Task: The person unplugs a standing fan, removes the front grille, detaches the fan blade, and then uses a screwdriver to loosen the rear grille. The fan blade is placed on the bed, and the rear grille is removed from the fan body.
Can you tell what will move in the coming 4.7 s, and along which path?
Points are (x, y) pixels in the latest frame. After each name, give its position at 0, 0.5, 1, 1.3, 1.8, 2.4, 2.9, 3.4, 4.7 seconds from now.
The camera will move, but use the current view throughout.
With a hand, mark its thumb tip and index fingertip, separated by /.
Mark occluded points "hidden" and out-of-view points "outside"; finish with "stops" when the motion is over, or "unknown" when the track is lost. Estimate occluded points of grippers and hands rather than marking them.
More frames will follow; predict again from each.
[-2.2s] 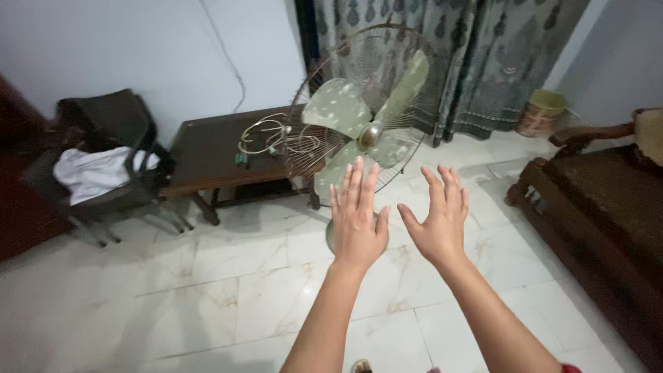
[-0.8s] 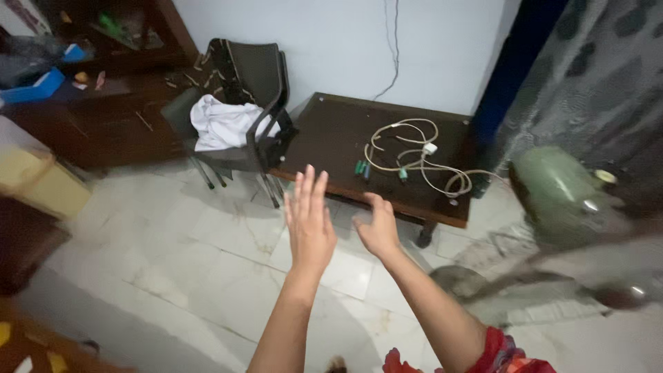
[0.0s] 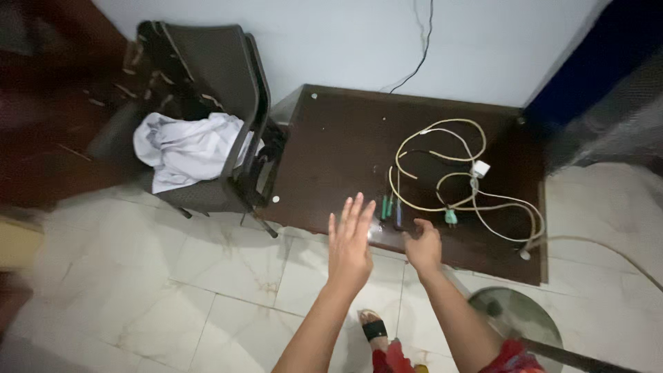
blue-handled screwdriver: (399, 208) (401, 216) (411, 224) (407, 232) (504, 240) hidden hidden hidden outside
left hand: (359, 239)/(372, 202) (357, 226)/(368, 195) (359, 228)/(363, 199) (367, 224)/(373, 193) (468, 308)/(507, 264) unknown
right hand: (405, 232)/(417, 219) (398, 229)/(408, 222) (406, 232)/(417, 220) (407, 243)/(419, 236) (528, 311)/(552, 273) unknown

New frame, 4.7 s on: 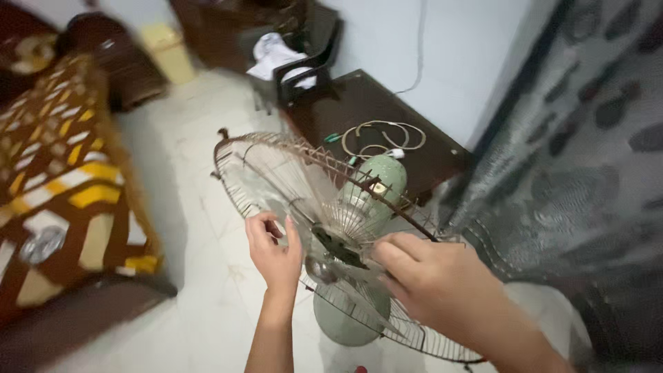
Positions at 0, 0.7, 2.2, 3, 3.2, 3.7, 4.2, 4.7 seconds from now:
blue-handled screwdriver: (367, 247) (318, 228) (328, 197) (344, 237) (336, 240) (331, 236) (339, 253) (337, 252)
pale green fan blade: (323, 261) (299, 247) stops
left hand: (290, 221)/(280, 221) (313, 258)/(287, 234) (301, 254)/(282, 233) (291, 246)/(278, 233) (293, 250)/(278, 233) stops
right hand: (381, 286)/(378, 263) (344, 247)/(323, 226) (344, 216)/(336, 187) (354, 253)/(349, 230) (344, 251)/(340, 231) (349, 252)/(341, 243) (358, 287)/(350, 266) (359, 278)/(353, 260)

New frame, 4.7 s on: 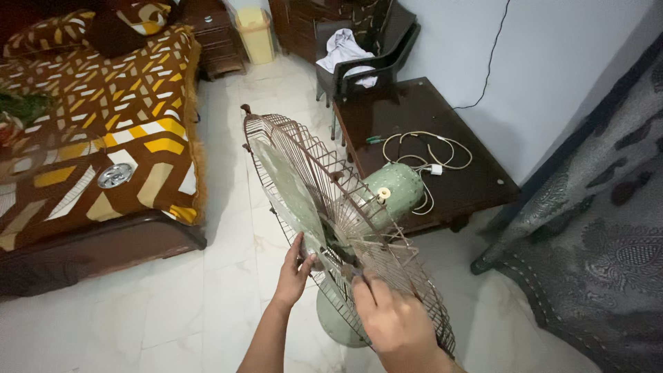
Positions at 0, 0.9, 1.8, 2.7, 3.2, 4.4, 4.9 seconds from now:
right hand: (365, 300)/(362, 281) (372, 301)/(365, 284) (372, 314)/(355, 280) (349, 293)/(361, 290) (363, 287)/(369, 286) (353, 295)/(363, 291) (363, 311)/(363, 301)

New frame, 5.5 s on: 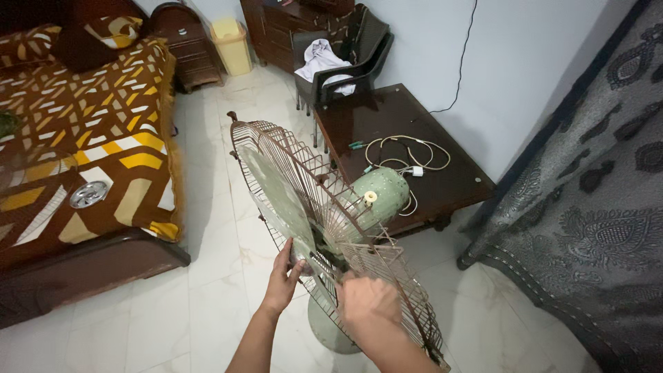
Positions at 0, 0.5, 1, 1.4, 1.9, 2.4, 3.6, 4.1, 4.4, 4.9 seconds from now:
right hand: (340, 290)/(353, 292) (337, 286)/(350, 287) (336, 288)/(349, 291) (342, 289)/(346, 284) (343, 289)/(350, 283) (349, 306)/(344, 281) (339, 301)/(336, 279) (344, 298)/(332, 275) (332, 298)/(334, 276) (333, 296)/(336, 274)

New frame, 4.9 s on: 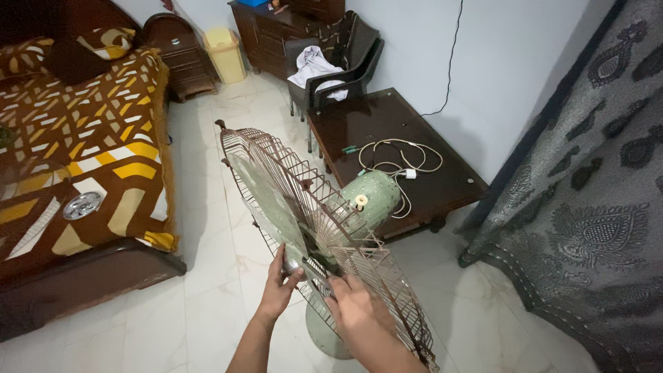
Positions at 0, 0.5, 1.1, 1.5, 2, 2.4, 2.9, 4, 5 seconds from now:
right hand: (328, 301)/(331, 279) (335, 305)/(324, 286) (342, 305)/(329, 283) (337, 308)/(325, 290) (334, 304)/(328, 284) (339, 312)/(330, 288) (320, 300)/(335, 293) (336, 302)/(334, 283) (341, 312)/(333, 292)

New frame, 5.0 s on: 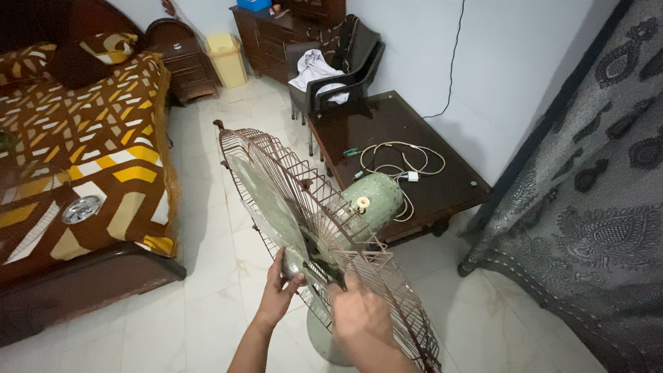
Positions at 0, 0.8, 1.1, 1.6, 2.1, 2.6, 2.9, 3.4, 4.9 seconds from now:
right hand: (345, 316)/(337, 296) (330, 303)/(345, 300) (344, 315)/(340, 295) (351, 318)/(342, 295) (348, 304)/(346, 290) (353, 310)/(349, 284) (358, 310)/(354, 281) (349, 308)/(354, 286) (367, 315)/(352, 294)

